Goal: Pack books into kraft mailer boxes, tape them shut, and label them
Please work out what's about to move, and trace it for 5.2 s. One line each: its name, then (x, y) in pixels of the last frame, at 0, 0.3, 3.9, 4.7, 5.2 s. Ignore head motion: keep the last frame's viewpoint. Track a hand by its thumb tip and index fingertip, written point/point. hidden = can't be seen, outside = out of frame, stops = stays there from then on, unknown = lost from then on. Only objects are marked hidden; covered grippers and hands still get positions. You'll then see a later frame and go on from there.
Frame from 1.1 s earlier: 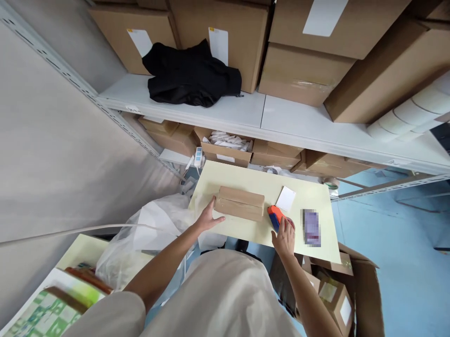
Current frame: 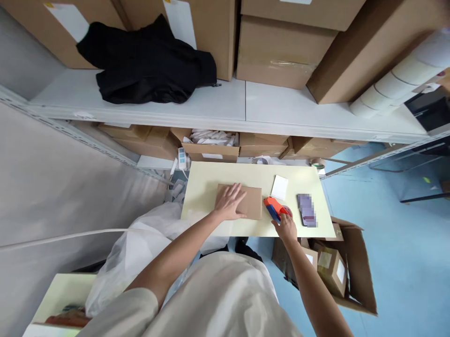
orange and blue tape dispenser: (276, 210) (274, 208) (264, 225) (273, 235) (267, 195)
left hand: (245, 216)/(246, 193) (252, 218)/(255, 198) (247, 197)/(233, 179) (246, 208)/(244, 183) (247, 211)/(241, 188)
right hand: (275, 219)/(277, 212) (279, 216)/(277, 215) (269, 235)/(269, 218) (276, 239)/(274, 223) (272, 205)/(267, 193)

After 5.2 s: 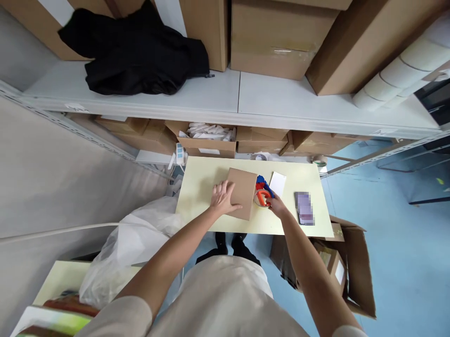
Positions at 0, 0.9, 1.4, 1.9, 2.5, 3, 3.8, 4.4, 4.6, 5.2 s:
kraft mailer box: (239, 194) (235, 190) (227, 190) (230, 191) (230, 192) (230, 192) (237, 202) (237, 197) stops
orange and blue tape dispenser: (263, 192) (262, 215) (259, 199) (239, 229) (297, 86) (284, 90) stops
left hand: (240, 208)/(235, 184) (240, 204)/(229, 184) (244, 201)/(241, 181) (241, 198)/(241, 180) (217, 194)/(214, 185) (217, 196)/(210, 184) (217, 200)/(216, 201) (221, 194)/(217, 183) (238, 191)/(237, 183) (262, 189)/(262, 186)
right hand: (266, 202)/(262, 190) (264, 224)/(263, 210) (265, 211)/(260, 198) (243, 227)/(241, 220) (299, 108)/(300, 89) (285, 119)/(292, 96) (261, 204)/(257, 203) (266, 198)/(261, 198) (273, 197)/(272, 191) (277, 203)/(270, 194)

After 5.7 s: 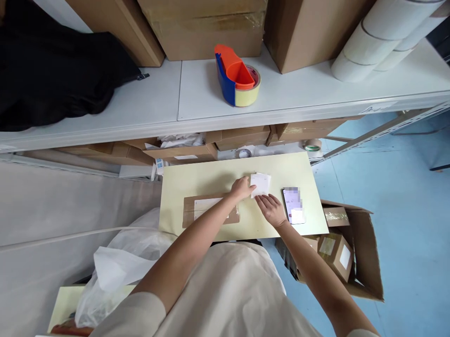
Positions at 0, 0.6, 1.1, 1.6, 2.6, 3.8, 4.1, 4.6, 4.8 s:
white adhesive label: (260, 184) (261, 185) (263, 180) (262, 180) (244, 197) (204, 260) (204, 256) (196, 239) (205, 239)
left hand: (256, 186)/(252, 181) (258, 181)/(258, 181) (255, 184)/(262, 184) (256, 185)/(253, 190) (235, 206)/(235, 201) (200, 265)/(209, 255) (203, 259)/(207, 258) (207, 254)/(209, 256) (205, 249)/(207, 252)
right hand: (261, 203)/(253, 198) (264, 190)/(281, 174) (256, 187)/(255, 187) (257, 190)/(257, 194) (251, 193)/(260, 178) (212, 260)/(210, 247) (211, 258)/(210, 245) (207, 257)/(207, 247) (215, 246)/(218, 243)

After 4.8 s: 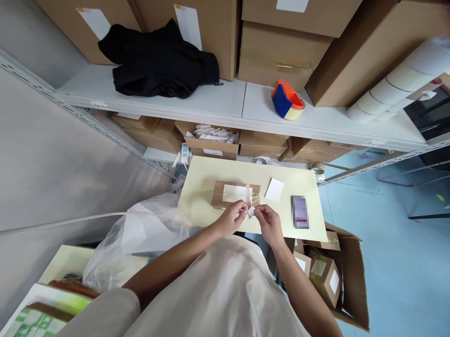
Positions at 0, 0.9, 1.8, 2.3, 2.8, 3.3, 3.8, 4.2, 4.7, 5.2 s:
kraft mailer box: (236, 195) (236, 195) (236, 195) (237, 196) (236, 196) (235, 195) (237, 197) (318, 257) (414, 315) (361, 284)
white adhesive label: (250, 202) (265, 192) (243, 200) (236, 194) (234, 193) (232, 194) (240, 197) (328, 262) (428, 317) (358, 277)
label backing paper: (250, 195) (214, 134) hidden hidden hidden hidden hidden hidden hidden hidden
left hand: (248, 210)/(246, 215) (208, 138)/(209, 135) (233, 200)/(234, 200) (224, 194)/(220, 183) (223, 193)/(229, 186) (222, 208)/(227, 197) (228, 201)/(220, 185) (294, 243)/(286, 220) (368, 288)/(367, 261) (270, 237)/(269, 225)
right hand: (256, 210)/(253, 212) (275, 199)/(273, 203) (262, 198)/(261, 202) (252, 194)/(256, 189) (252, 196)/(254, 187) (243, 213)/(248, 199) (254, 205)/(261, 199) (327, 280)/(333, 274) (390, 335)/(400, 336) (308, 252)/(304, 240)

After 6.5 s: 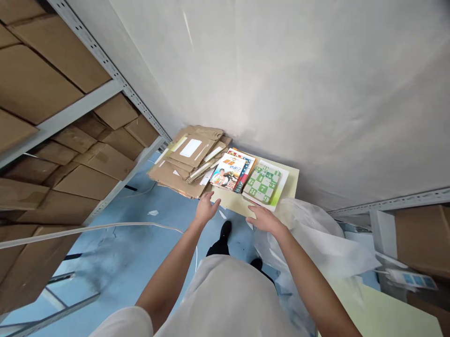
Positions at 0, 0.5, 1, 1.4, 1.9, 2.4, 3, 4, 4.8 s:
cookbook with orange title: (228, 171) (227, 171) (223, 175) (223, 180) (243, 183) outside outside outside outside
left hand: (219, 199)/(216, 193) (215, 179)/(211, 182) (207, 180)/(207, 185) (208, 185)/(206, 189) (223, 191)/(222, 192) (341, 333)/(330, 318) outside outside outside
right hand: (247, 219)/(245, 211) (234, 169)/(237, 157) (229, 173)/(236, 164) (230, 178)/(239, 171) (264, 178)/(265, 178) outside outside unknown

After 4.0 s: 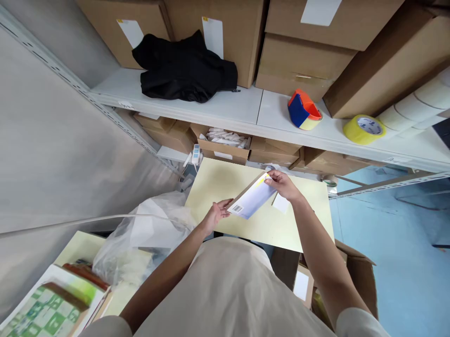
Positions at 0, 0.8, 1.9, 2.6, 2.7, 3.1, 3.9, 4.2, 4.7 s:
cookbook with orange title: (252, 196) (255, 202) (252, 209) (233, 187) (228, 182) (211, 173) (208, 172) (213, 166) (213, 166)
left hand: (226, 204)/(234, 204) (234, 215)/(235, 209) (233, 209)/(235, 208) (222, 198)/(222, 187) (216, 194)/(217, 183) (202, 183)/(205, 178) (212, 180)/(211, 174) (250, 163)/(251, 160) (304, 112)/(292, 108)
right hand: (264, 179)/(265, 179) (277, 187)/(274, 182) (280, 187)/(272, 180) (245, 200)/(247, 195) (239, 195)/(242, 191) (218, 183)/(221, 181) (232, 188)/(238, 181) (282, 170)/(286, 165) unknown

